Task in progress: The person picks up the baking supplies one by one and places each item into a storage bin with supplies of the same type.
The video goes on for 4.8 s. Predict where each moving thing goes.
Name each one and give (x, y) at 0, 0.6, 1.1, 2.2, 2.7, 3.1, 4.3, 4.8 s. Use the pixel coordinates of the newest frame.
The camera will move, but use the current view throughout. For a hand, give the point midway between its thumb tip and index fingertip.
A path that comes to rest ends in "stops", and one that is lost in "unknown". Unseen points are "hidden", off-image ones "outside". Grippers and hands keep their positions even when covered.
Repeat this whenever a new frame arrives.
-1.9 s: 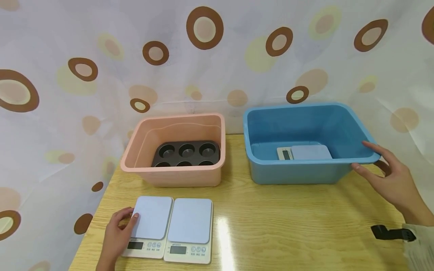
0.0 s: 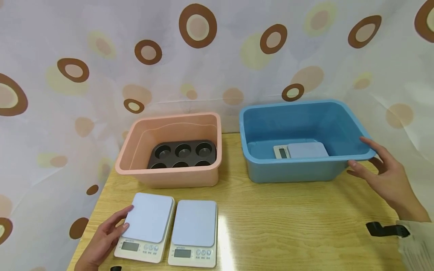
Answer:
white digital kitchen scale: (145, 227) (152, 221) (176, 218) (212, 212) (221, 216) (233, 210) (272, 143) (294, 123)
left hand: (141, 210) (147, 203) (172, 197) (210, 186) (222, 187) (232, 181) (269, 121) (291, 102)

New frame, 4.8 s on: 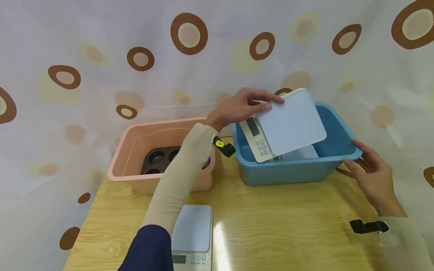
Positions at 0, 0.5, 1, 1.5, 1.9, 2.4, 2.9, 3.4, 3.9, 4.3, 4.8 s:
white digital kitchen scale: (283, 126) (294, 128) (301, 134) (299, 143) (298, 148) (298, 151) (296, 152) (287, 152) stops
left hand: (280, 105) (295, 109) (304, 116) (305, 128) (303, 134) (304, 138) (302, 141) (306, 139) (297, 130) (295, 129) (279, 125)

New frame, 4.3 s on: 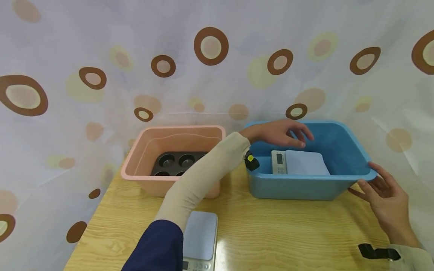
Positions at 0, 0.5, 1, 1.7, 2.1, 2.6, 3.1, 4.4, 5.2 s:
left hand: (309, 143) (294, 137) (272, 139) (252, 153) (237, 165) (211, 194) (197, 215) (185, 223) (183, 220)

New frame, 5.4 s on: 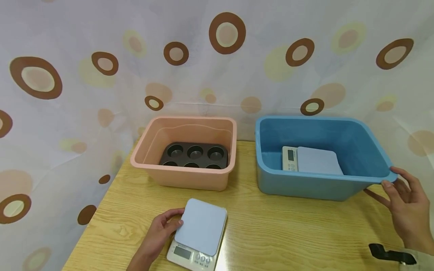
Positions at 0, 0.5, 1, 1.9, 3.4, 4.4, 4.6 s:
white digital kitchen scale: (198, 236) (195, 238) (196, 235) (207, 228) (246, 196) (270, 167) (278, 161)
left hand: (190, 212) (190, 210) (191, 205) (204, 196) (239, 161) (264, 136) (271, 130)

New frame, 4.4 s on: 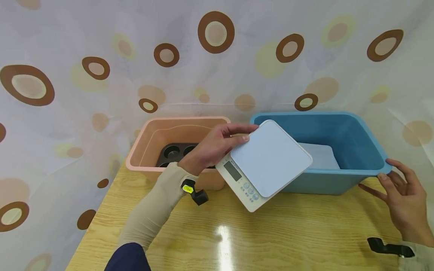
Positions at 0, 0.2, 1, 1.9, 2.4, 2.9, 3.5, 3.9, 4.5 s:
white digital kitchen scale: (263, 165) (271, 158) (297, 140) (307, 128) (304, 143) (307, 151) (308, 157) stops
left hand: (256, 134) (263, 127) (289, 111) (313, 99) (317, 119) (324, 131) (323, 126) (319, 131) (325, 154)

